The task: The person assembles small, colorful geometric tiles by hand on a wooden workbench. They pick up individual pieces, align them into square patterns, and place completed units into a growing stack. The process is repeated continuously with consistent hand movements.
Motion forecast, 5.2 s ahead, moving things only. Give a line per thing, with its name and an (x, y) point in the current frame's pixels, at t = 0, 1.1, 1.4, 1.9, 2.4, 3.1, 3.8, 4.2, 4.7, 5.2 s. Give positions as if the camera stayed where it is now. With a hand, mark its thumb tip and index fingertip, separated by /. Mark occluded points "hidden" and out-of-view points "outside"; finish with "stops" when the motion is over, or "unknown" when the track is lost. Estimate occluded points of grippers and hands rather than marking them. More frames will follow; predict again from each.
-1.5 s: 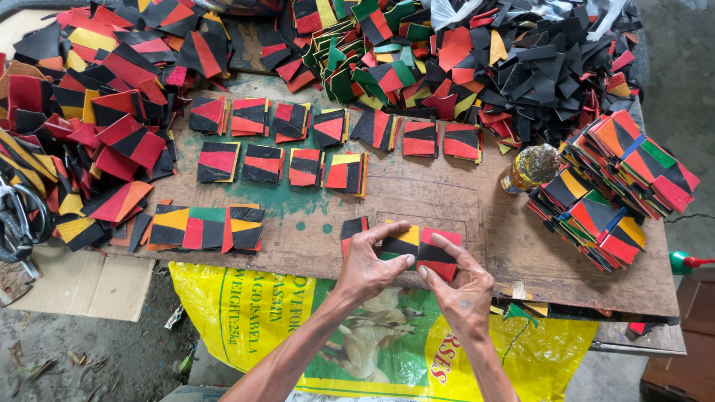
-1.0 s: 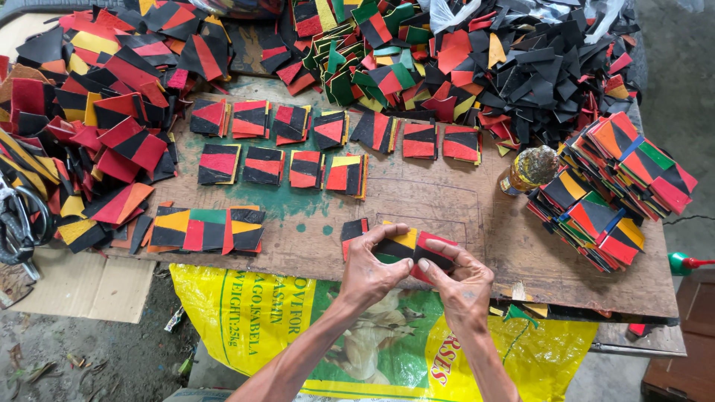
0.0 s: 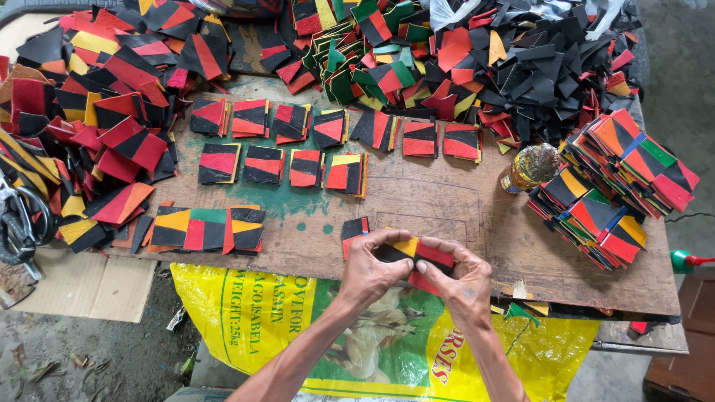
yellow, black, green and red patchwork panel: (414, 260) (415, 261) (416, 261) (415, 262) (416, 260) (415, 261) (412, 263) (415, 272) (475, 269) (459, 257)
thin blue and red strip: (365, 224) (365, 224) (365, 224) (365, 224) (365, 224) (365, 224) (365, 224) (365, 224) (365, 224) (368, 241)
left hand: (409, 263)/(409, 237) (407, 254)/(403, 231) (409, 254)/(407, 233) (409, 254)/(404, 233) (411, 252)/(406, 231) (412, 247)/(404, 226) (412, 246)/(401, 231) (414, 259)/(401, 247) (373, 227)/(362, 212) (374, 247)/(364, 247)
right hand: (420, 265)/(426, 241) (421, 264)/(426, 245) (423, 262)/(428, 243) (421, 261)/(427, 243) (419, 257)/(426, 240) (423, 253)/(427, 239) (418, 254)/(425, 237) (415, 274)/(434, 241) (465, 282)/(472, 271) (452, 272)/(462, 255)

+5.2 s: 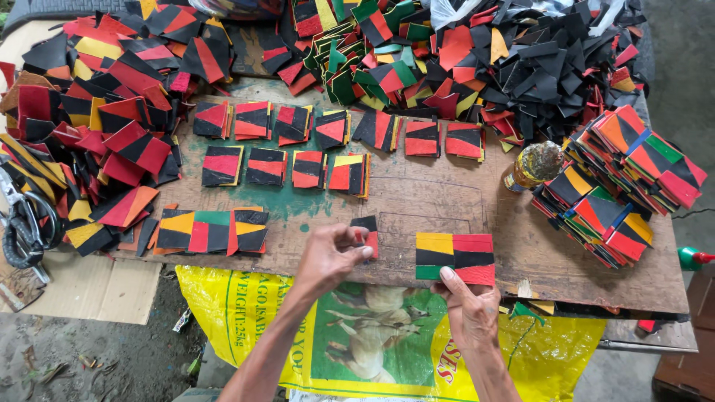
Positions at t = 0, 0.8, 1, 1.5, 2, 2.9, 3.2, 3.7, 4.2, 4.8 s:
thin blue and red strip: (360, 242) (378, 255) (383, 262) (398, 256) stops
left hand: (370, 249)/(360, 249) (384, 255)/(382, 246) (387, 255)/(389, 248) (401, 258)/(404, 241) (403, 266)/(409, 236) (403, 267)/(409, 235) (403, 267)/(411, 236) (397, 263)/(410, 236) (405, 266)/(408, 236) (406, 261)/(408, 236)
right hand: (448, 274)/(458, 256) (440, 277)/(454, 252) (438, 275)/(451, 253) (429, 274)/(441, 254) (430, 274)/(441, 253) (429, 273)/(439, 253) (429, 274)/(437, 253) (426, 272)/(435, 252) (423, 275)/(438, 253) (419, 275)/(439, 252)

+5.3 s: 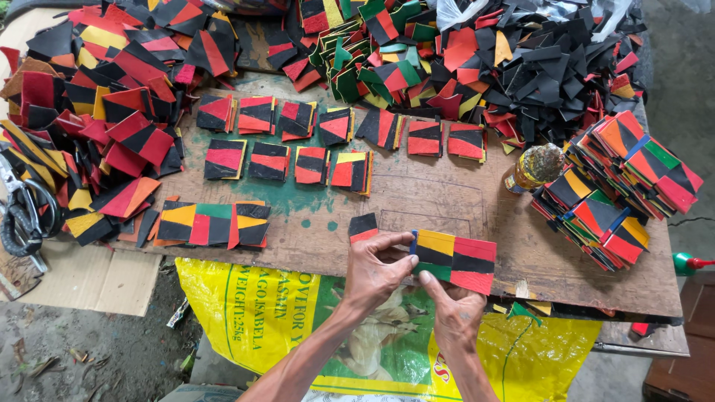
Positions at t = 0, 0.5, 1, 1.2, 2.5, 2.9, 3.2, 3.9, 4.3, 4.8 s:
yellow, black, green and red patchwork panel: (455, 261) (445, 266) (441, 272) (441, 276) (438, 285) (435, 285) (433, 285) (432, 281) (430, 283) (449, 260)
thin blue and red strip: (413, 251) (411, 259) (408, 265) (408, 266) (404, 276) (402, 276) (402, 272) (405, 266) (411, 262) (406, 241)
left hand: (415, 258)/(411, 236) (412, 268)/(417, 240) (406, 263)/(414, 241) (404, 264)/(413, 243) (404, 263)/(408, 248) (405, 264)/(406, 243) (405, 259)/(404, 242) (405, 260)/(404, 237) (409, 265)/(408, 245) (407, 246)/(394, 250)
right hand: (423, 276)/(445, 252) (425, 265)/(421, 223) (421, 268)/(420, 227) (419, 269)/(419, 230) (416, 272)/(417, 234) (413, 273)/(415, 237) (416, 265)/(418, 234) (420, 261)/(426, 229) (414, 267)/(419, 227) (421, 306)/(422, 283)

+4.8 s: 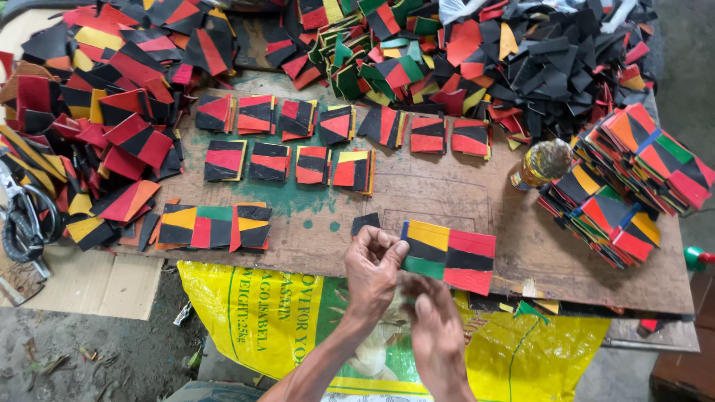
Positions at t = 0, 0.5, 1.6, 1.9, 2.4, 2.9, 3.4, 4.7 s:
yellow, black, green and red patchwork panel: (448, 257) (473, 250) (475, 255) (470, 254) (468, 250) (468, 251) (468, 251) (453, 241)
thin blue and red strip: (403, 238) (423, 247) (432, 248) (428, 247) (426, 246) (426, 246) (426, 246) (416, 233)
red and black tile: (365, 224) (365, 224) (391, 245) (402, 244) (405, 242) (405, 242) (406, 243) (396, 232)
left hand: (405, 244)/(391, 248) (403, 239)/(393, 222) (397, 260)/(397, 239) (405, 256)/(407, 232) (407, 259)/(411, 229) (407, 259)/(411, 231) (408, 259)/(412, 231) (412, 245)/(402, 226)
right hand: (420, 304)/(421, 281) (444, 259)/(447, 253) (446, 264)/(455, 251) (443, 264)/(452, 249) (440, 263)/(449, 248) (439, 261)/(448, 248) (440, 262)/(448, 248) (418, 289)/(420, 266)

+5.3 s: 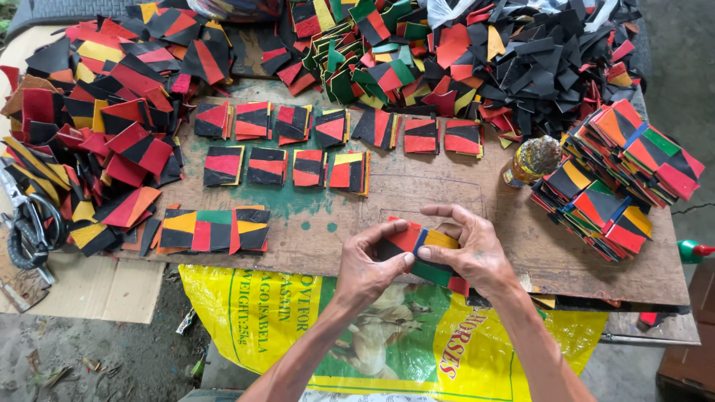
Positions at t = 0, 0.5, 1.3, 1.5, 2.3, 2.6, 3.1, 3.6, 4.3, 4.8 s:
yellow, black, green and red patchwork panel: (444, 266) (443, 268) (443, 267) (443, 269) (441, 268) (439, 269) (437, 270) (433, 273) (423, 285) (419, 238)
thin blue and red strip: (417, 248) (414, 251) (417, 246) (416, 248) (411, 250) (409, 254) (408, 258) (406, 262) (402, 261) (385, 238)
red and black tile: (399, 241) (398, 244) (400, 241) (399, 242) (394, 245) (393, 247) (391, 251) (391, 254) (385, 248) (368, 237)
left hand: (411, 257)/(405, 226) (406, 254)/(403, 228) (410, 252)/(406, 226) (410, 254)/(409, 230) (407, 251)/(405, 229) (406, 249)/(399, 224) (405, 243)/(400, 229) (405, 247)/(400, 236) (397, 258)/(385, 230) (365, 243)/(345, 207)
right hand: (419, 254)/(421, 213) (418, 255)/(425, 216) (420, 251)/(432, 215) (420, 254)/(428, 221) (418, 254)/(423, 220) (420, 250)/(426, 220) (417, 251)/(422, 218) (415, 253)/(420, 222) (406, 255)/(404, 249) (395, 255)/(393, 233)

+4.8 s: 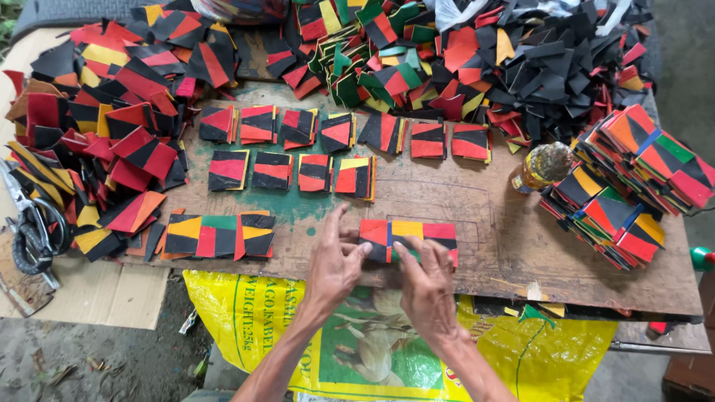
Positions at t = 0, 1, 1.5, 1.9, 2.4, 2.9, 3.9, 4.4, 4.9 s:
yellow, black, green and red patchwork panel: (425, 241) (423, 248) (423, 248) (423, 248) (259, 201) (227, 233) stops
thin blue and red strip: (390, 241) (389, 246) (389, 246) (389, 246) (215, 206) (184, 232) stops
red and black tile: (373, 240) (370, 244) (370, 244) (377, 241) (192, 207) (162, 234) stops
small stack of yellow, red and black tiles: (354, 176) (354, 176) (354, 176) (354, 176) (354, 176) (354, 176) (362, 181) (375, 194) (376, 189)
left hand: (370, 246)/(350, 210) (323, 253)/(322, 233) (362, 253)/(348, 242) (371, 258)/(360, 241) (201, 231)/(185, 218) (173, 245)/(155, 233) (358, 168)/(372, 155) (383, 199)/(397, 166) (347, 203)/(348, 177)
right hand: (401, 259)/(399, 236) (479, 272)/(480, 256) (454, 282)/(456, 267) (459, 280)/(459, 264) (463, 269)/(467, 258) (464, 266)/(465, 254) (464, 274)/(468, 258) (460, 272)/(464, 257) (395, 217)/(392, 188)

